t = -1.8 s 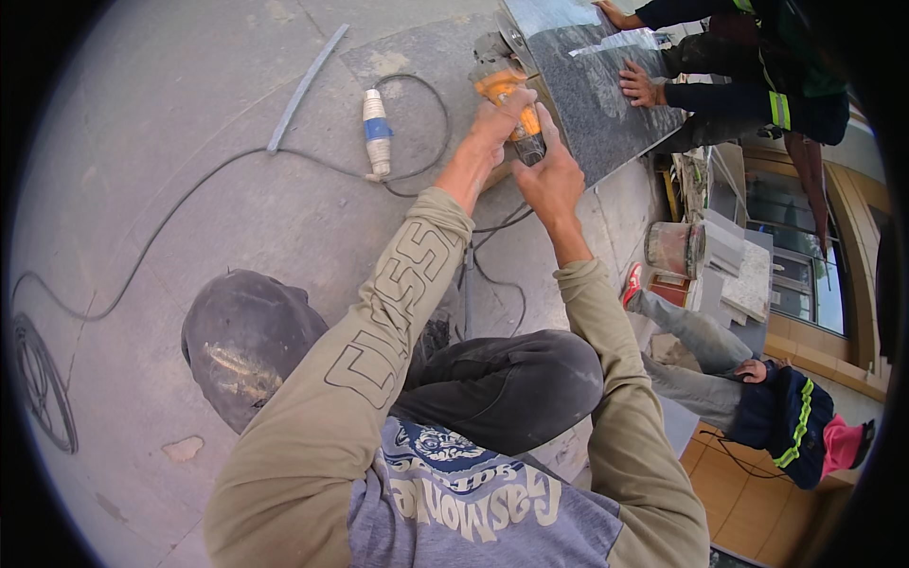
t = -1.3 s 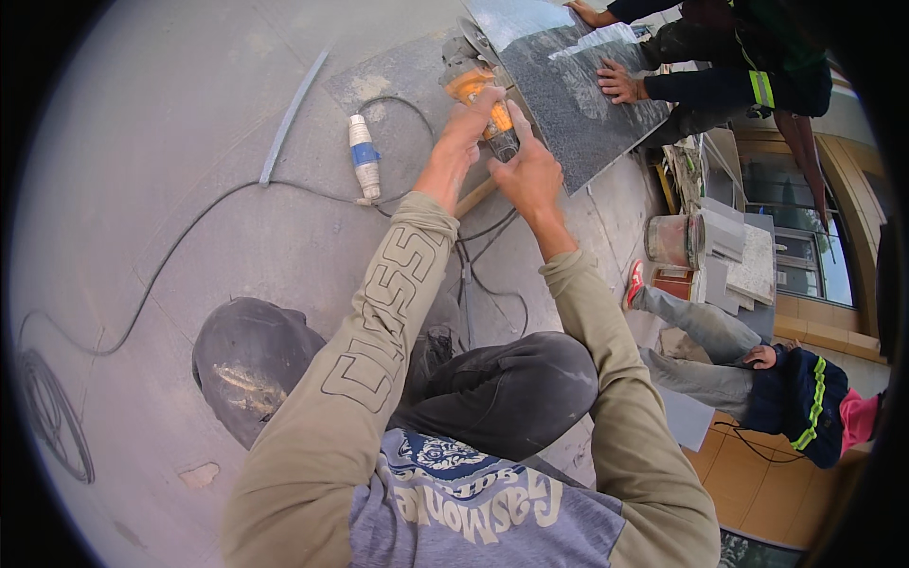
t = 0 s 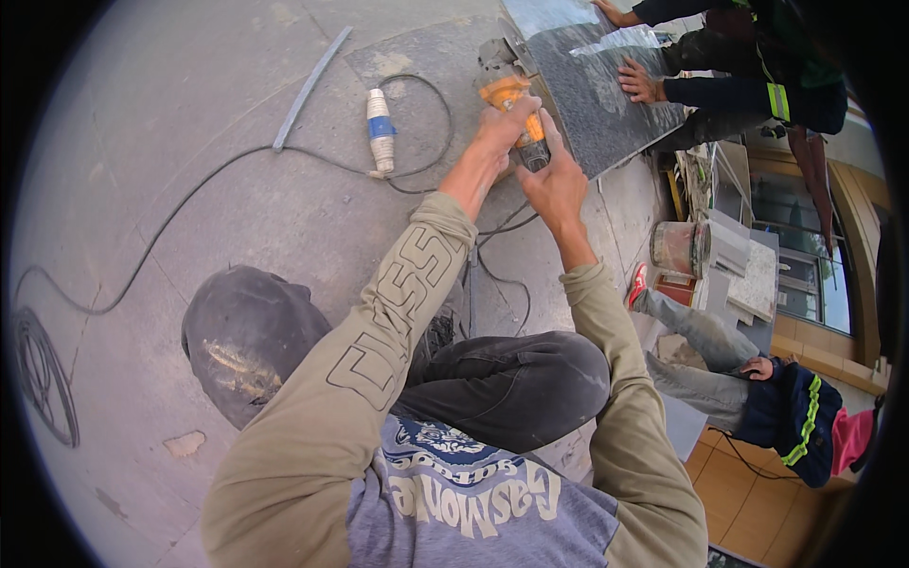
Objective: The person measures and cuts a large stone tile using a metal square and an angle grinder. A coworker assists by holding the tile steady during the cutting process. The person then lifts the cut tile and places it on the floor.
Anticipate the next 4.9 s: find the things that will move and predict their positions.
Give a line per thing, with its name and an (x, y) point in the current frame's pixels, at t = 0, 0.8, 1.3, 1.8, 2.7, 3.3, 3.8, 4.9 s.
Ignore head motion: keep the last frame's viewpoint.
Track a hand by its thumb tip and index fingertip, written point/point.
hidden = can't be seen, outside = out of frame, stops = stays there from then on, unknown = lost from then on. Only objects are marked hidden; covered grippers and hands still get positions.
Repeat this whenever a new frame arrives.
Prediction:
orange angle grinder: (511, 102) (504, 85) (504, 84) (513, 107) (511, 96) (511, 99) (520, 119) (514, 113)
left hand: (535, 100)/(532, 103) (528, 82)/(524, 86) (528, 82)/(524, 87) (538, 107)/(534, 111) (534, 94)/(527, 95) (536, 98)/(529, 98) (544, 120)/(537, 124) (539, 114)/(531, 112)
right hand: (524, 168)/(545, 111) (519, 152)/(538, 97) (519, 152)/(540, 96) (526, 173)/(548, 116) (523, 162)/(545, 107) (522, 165)/(545, 110) (528, 187)/(556, 133) (526, 181)/(550, 126)

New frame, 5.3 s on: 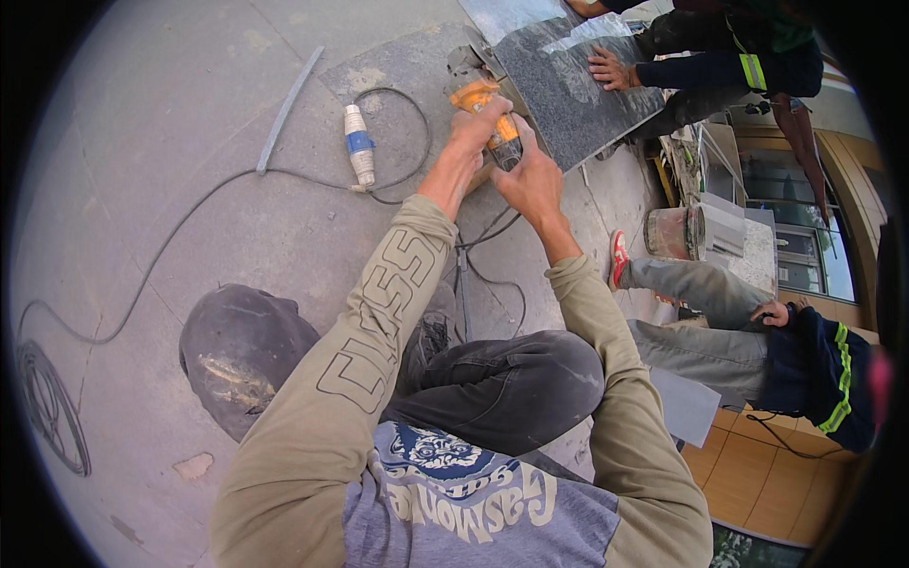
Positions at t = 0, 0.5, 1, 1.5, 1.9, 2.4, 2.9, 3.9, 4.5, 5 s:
orange angle grinder: (483, 105) (480, 96) (491, 118) (490, 115) (483, 102) (490, 118) (497, 134) (490, 121) (487, 115) (486, 110)
left hand: (507, 102)/(501, 103) (504, 94)/(498, 95) (515, 116)/(510, 118) (514, 113)/(508, 114) (508, 100)/(501, 101) (516, 116)/(509, 117) (522, 130)/(516, 131) (516, 120)/(510, 121) (514, 113)/(508, 114) (511, 106)/(504, 109)
right hand: (501, 170)/(520, 115) (497, 161)/(516, 108) (508, 180)/(526, 126) (508, 178)/(524, 124) (502, 166)/(518, 114) (508, 181)/(526, 127) (511, 194)/(531, 139) (508, 185)/(528, 131) (507, 180)/(524, 123) (504, 174)/(522, 119)

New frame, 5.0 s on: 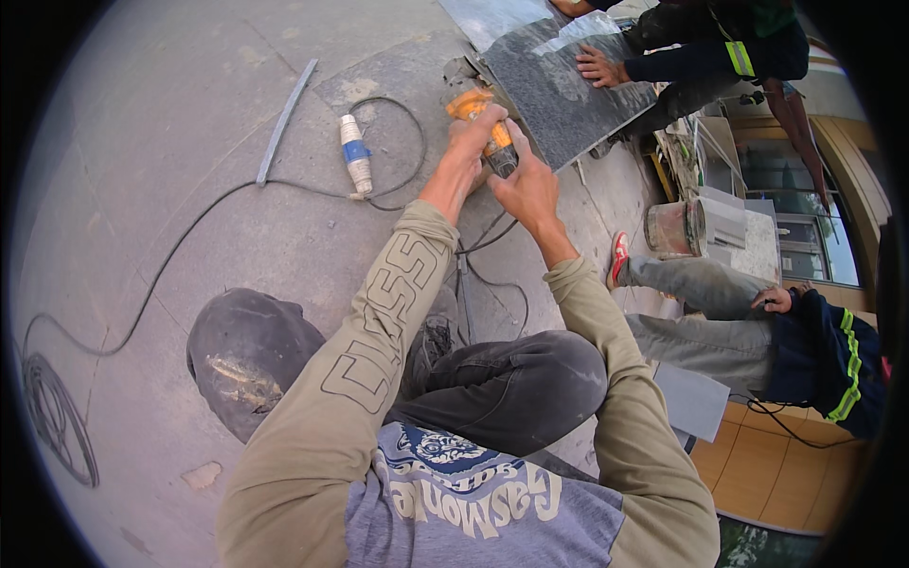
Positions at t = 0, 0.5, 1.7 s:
orange angle grinder: (477, 115) (482, 131) (490, 138)
left hand: (502, 110)/(496, 114) (510, 132)/(506, 133) (517, 139)/(511, 138)
right hand: (499, 178)/(513, 123) (504, 195)/(518, 139) (507, 200)/(522, 143)

